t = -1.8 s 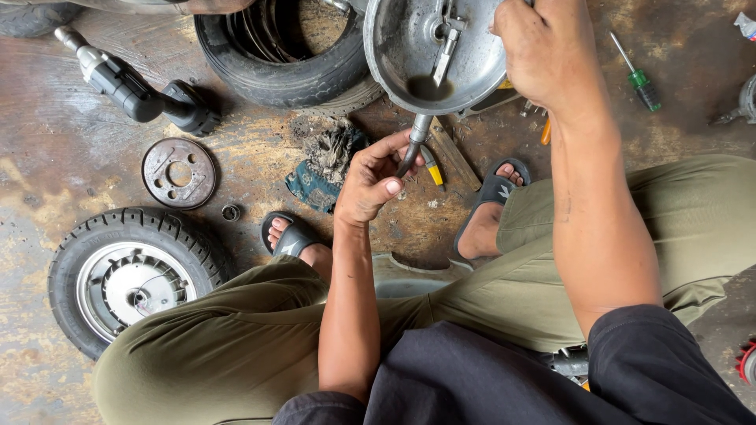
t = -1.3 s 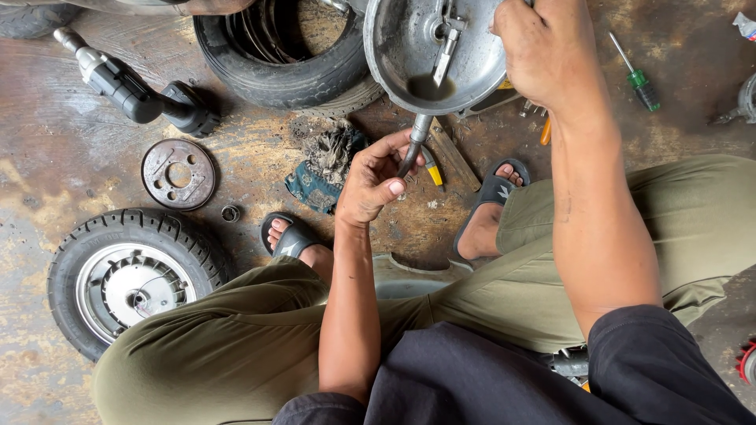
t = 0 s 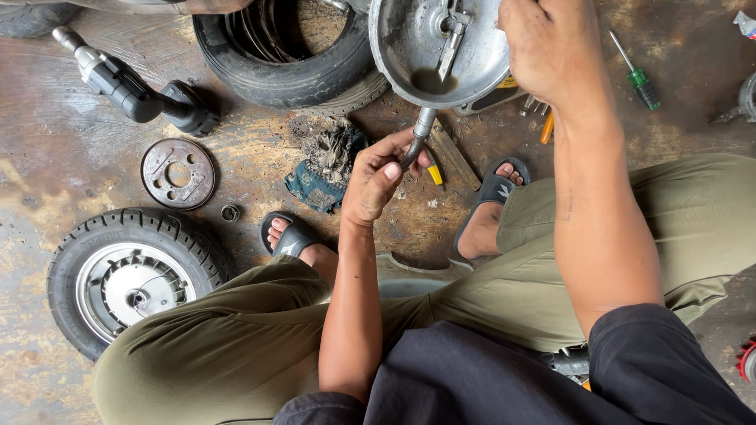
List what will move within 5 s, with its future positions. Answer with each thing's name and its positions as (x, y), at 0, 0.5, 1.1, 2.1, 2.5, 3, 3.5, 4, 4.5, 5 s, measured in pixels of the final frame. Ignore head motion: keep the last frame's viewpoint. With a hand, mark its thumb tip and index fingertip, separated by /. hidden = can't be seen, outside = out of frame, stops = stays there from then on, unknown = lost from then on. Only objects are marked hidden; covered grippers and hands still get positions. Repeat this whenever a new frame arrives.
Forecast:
round aluminium engine cover: (442, 39) (446, 40) (456, 36) (442, 47) (439, 51) (430, 57) (447, 62) (444, 58) (442, 59) (438, 62)
metal shaft with curved lever arm: (415, 149) (421, 153) (431, 150) (423, 153) (424, 157) (414, 164) (436, 169) (434, 166) (430, 167) (427, 166)
left hand: (399, 168)/(420, 133) (435, 198)/(422, 135) (388, 142)/(410, 116) (403, 139)/(426, 135) (408, 141)/(429, 144) (406, 141)/(425, 161) (436, 167)/(435, 154) (430, 162)/(439, 146) stops
right hand: outside/(500, 12) outside/(503, 22) outside/(500, 16) (505, 11)/(493, 15) (503, 12)/(491, 18) (491, 24)/(487, 28) (498, 31)/(488, 30) (502, 24)/(493, 23) (502, 29)/(486, 30) (502, 29)/(492, 36)

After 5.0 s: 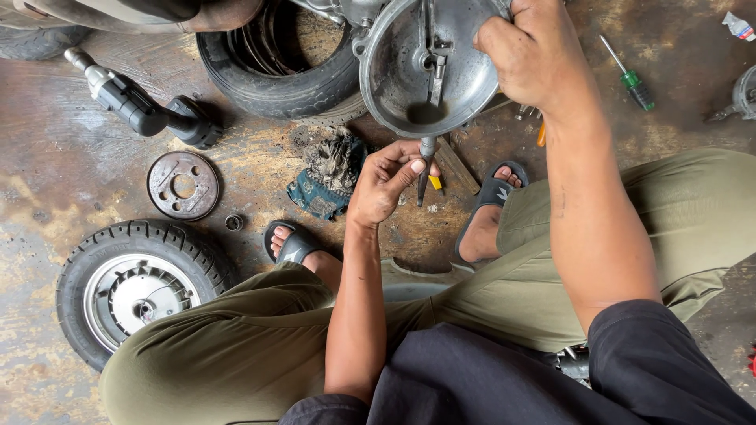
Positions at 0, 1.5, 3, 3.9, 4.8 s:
round aluminium engine cover: (430, 67) (429, 68) (427, 63) (424, 53) (421, 55)
metal shaft with curved lever arm: (424, 169) (425, 174) (420, 171) (414, 157) (414, 165)
left hand: (423, 166)/(430, 152) (426, 173)/(427, 154) (423, 167)/(426, 146) (411, 140)/(429, 139) (424, 151)/(415, 129)
right hand: (490, 35)/(481, 41) (487, 37)/(479, 40) (487, 34)/(478, 36) (486, 29)/(468, 28) (478, 33)/(463, 35)

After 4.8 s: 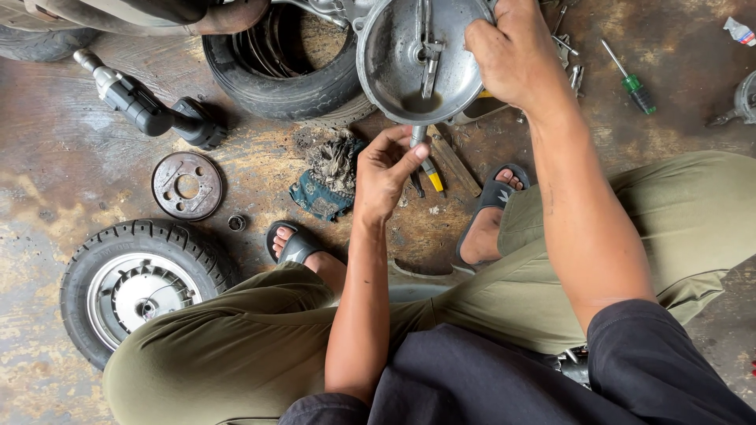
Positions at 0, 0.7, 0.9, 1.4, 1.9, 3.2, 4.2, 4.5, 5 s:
round aluminium engine cover: (423, 57) (421, 58) (419, 61) (418, 58) (415, 54) (410, 59) (400, 69) (407, 65) (410, 61)
metal shaft with curved lever arm: (415, 165) (411, 162) (411, 165) hidden hidden hidden (399, 174) (400, 170) (403, 165)
dirty teal and grey rag: (327, 174) (336, 174) (341, 173) (402, 157) (416, 161) (400, 163) (412, 172) (398, 175) (333, 196)
left hand: (425, 152)/(416, 130) (376, 160)/(324, 148) (335, 177)/(326, 182) (394, 161)/(372, 112) (421, 141)/(413, 156) (404, 152)/(406, 142) (388, 136)/(391, 115) (378, 131)/(383, 116) (371, 146)/(359, 135)
right hand: (480, 35)/(465, 37) (476, 36)/(455, 34) (471, 40)/(465, 50) (473, 31)/(462, 41) (472, 30)/(463, 43) (469, 33)/(454, 31) (455, 44)/(442, 44) (463, 41)/(455, 48) (466, 37)/(459, 47)

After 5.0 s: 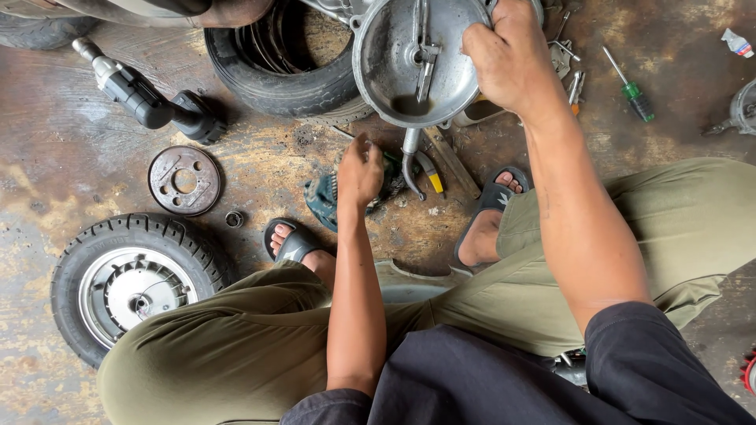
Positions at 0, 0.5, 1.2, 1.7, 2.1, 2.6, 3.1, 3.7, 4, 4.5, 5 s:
round aluminium engine cover: (418, 60) (423, 58) (470, 45) (504, 48) (514, 60) (510, 66) (402, 121) (302, 134) (277, 128) (294, 133) (308, 144)
metal shaft with curved lever arm: (408, 164) (412, 163) hidden hidden hidden hidden (404, 198) (347, 207) (313, 213) (340, 217) (359, 222)
dirty teal and grey rag: (334, 194) (356, 178) (356, 178) (356, 178) (356, 178) (356, 178) (356, 178) (358, 186) (362, 160) (354, 136) (326, 146)
left hand: (374, 145)/(362, 133) (371, 119)/(410, 125) (440, 96)/(453, 107) (464, 71)/(461, 68) (477, 72)/(470, 64) (475, 82)/(463, 82) (352, 109)/(394, 92) (232, 154)/(287, 116) (216, 144)/(264, 106) (238, 148)/(285, 107) (252, 148)/(299, 110)
right hand: (475, 38)/(468, 47) (478, 38)/(470, 45) (512, 36)/outside (534, 44)/(534, 33) (542, 55)/(539, 53) (538, 57)/(539, 49) (421, 84)/(422, 73) (360, 176)/(368, 165) (377, 127)/(372, 127) (345, 77)/(358, 57) (313, 129)/(297, 126)

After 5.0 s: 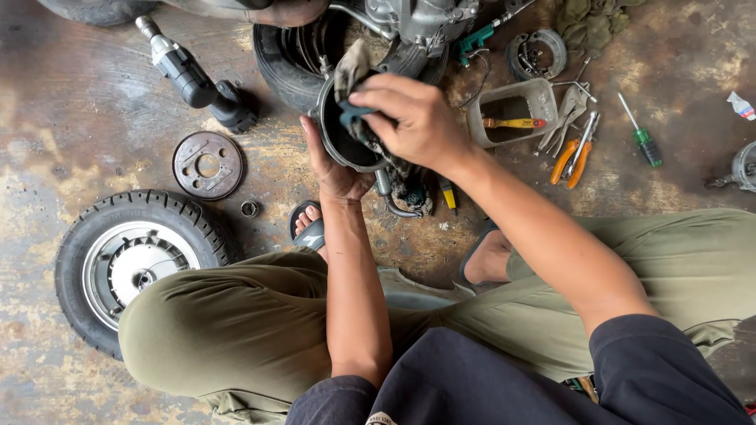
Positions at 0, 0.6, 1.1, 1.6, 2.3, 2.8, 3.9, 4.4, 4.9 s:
round aluminium engine cover: (354, 124) (352, 119) (347, 113) (327, 110) (292, 113) (343, 85) (314, 84) (220, 86) (290, 94)
metal shaft with curved lever arm: (390, 204) (382, 205) (386, 197) (355, 190) (365, 185) (421, 170) (417, 172) (472, 128) (453, 122)
dirty teal and grey rag: (376, 124) (367, 131) (371, 104) (349, 137) (359, 181) (392, 156) stops
left hand: (303, 119)/(352, 91) (287, 122)/(348, 95) (312, 128)/(343, 98) (306, 135)/(309, 65) (226, 155)/(257, 99) (295, 140)/(321, 70) (285, 132)/(289, 36) (196, 138)/(202, 32) (226, 130)/(284, 50)
right hand: (364, 109)/(353, 102) (373, 128)/(369, 137) (372, 107)/(370, 103) (363, 161)/(353, 157) (379, 187)/(359, 157) (418, 173)/(403, 148) (443, 190)/(418, 161) (495, 166)/(485, 132) (478, 166)/(459, 129)

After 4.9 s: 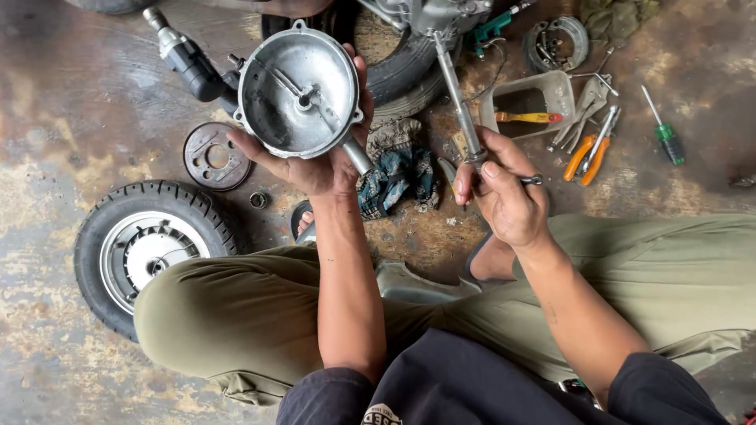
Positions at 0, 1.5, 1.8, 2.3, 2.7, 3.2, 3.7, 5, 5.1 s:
round aluminium engine cover: (299, 93) (314, 112) (295, 104) (289, 101) (368, 129) (382, 136) (365, 132) (389, 146) (390, 145)
metal shaft with curved lever arm: (465, 124) (506, 99) (415, 151) (381, 158) (451, 128) (446, 138) (457, 147) (459, 140) (460, 140)
left hand: (234, 130)/(293, 48) (274, 123)/(287, 89) (252, 124)/(264, 87) (242, 125)/(255, 84) (325, 125)/(350, 112) (337, 131)/(360, 117) (334, 127)/(339, 121) (363, 136)/(365, 143) (364, 135)/(366, 144)
right hand: (490, 169)/(471, 130) (501, 122)/(495, 99) (419, 159)/(409, 151) (394, 167)/(389, 157) (457, 147)/(451, 134) (452, 158)/(451, 148) (462, 163)/(461, 158) stops

